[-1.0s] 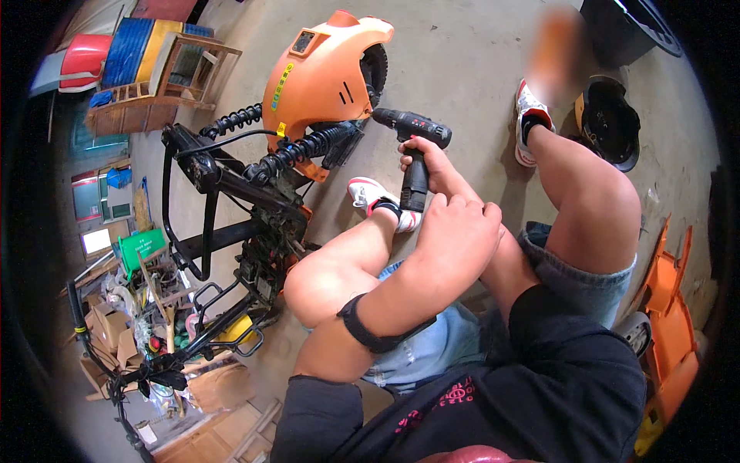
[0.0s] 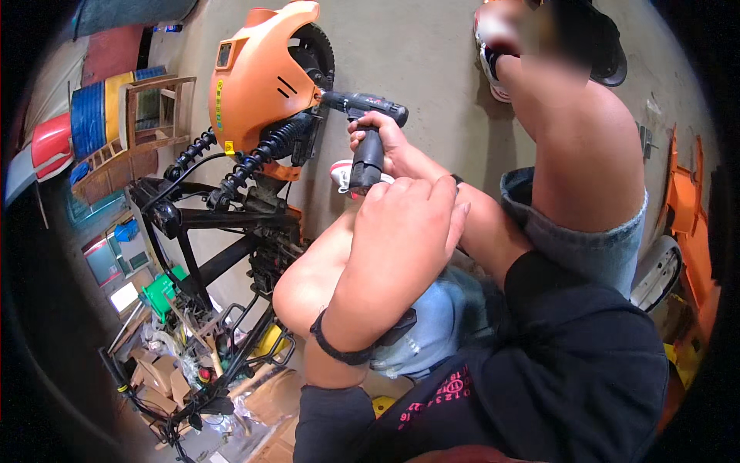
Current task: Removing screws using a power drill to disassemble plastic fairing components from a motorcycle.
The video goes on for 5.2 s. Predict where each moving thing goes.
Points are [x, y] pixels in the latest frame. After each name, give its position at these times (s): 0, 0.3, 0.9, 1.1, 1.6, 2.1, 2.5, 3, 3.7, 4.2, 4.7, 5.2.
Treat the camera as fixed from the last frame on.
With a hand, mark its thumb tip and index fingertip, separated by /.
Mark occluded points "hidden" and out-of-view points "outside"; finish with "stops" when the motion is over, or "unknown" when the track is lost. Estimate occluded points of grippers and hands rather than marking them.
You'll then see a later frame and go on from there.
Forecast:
black cordless power drill: [369, 112] [369, 100] [366, 101] [365, 104] [354, 121] [392, 86] [325, 42] [296, 88] [249, 54] [259, 66] [239, 70] [263, 71]
left hand: [458, 208]/[441, 197] [462, 208]/[446, 203] [443, 197]/[431, 196] [442, 199]/[431, 194] [438, 202]/[429, 195] [412, 166]/[395, 157] [410, 142]/[382, 117] [374, 123]/[380, 129] [328, 77]/[327, 81] [333, 85]/[338, 90] [314, 76]/[313, 86] [338, 76]/[339, 92]
right hand: [360, 118]/[357, 123] [356, 115]/[355, 121] [357, 119]/[355, 122] [357, 121]/[357, 121] [369, 134]/[351, 103] [384, 109]/[387, 109] [338, 48]/[331, 49] [348, 65]/[347, 78] [332, 68]/[336, 72] [331, 62]/[331, 69] [330, 65]/[334, 75] [334, 67]/[334, 74]

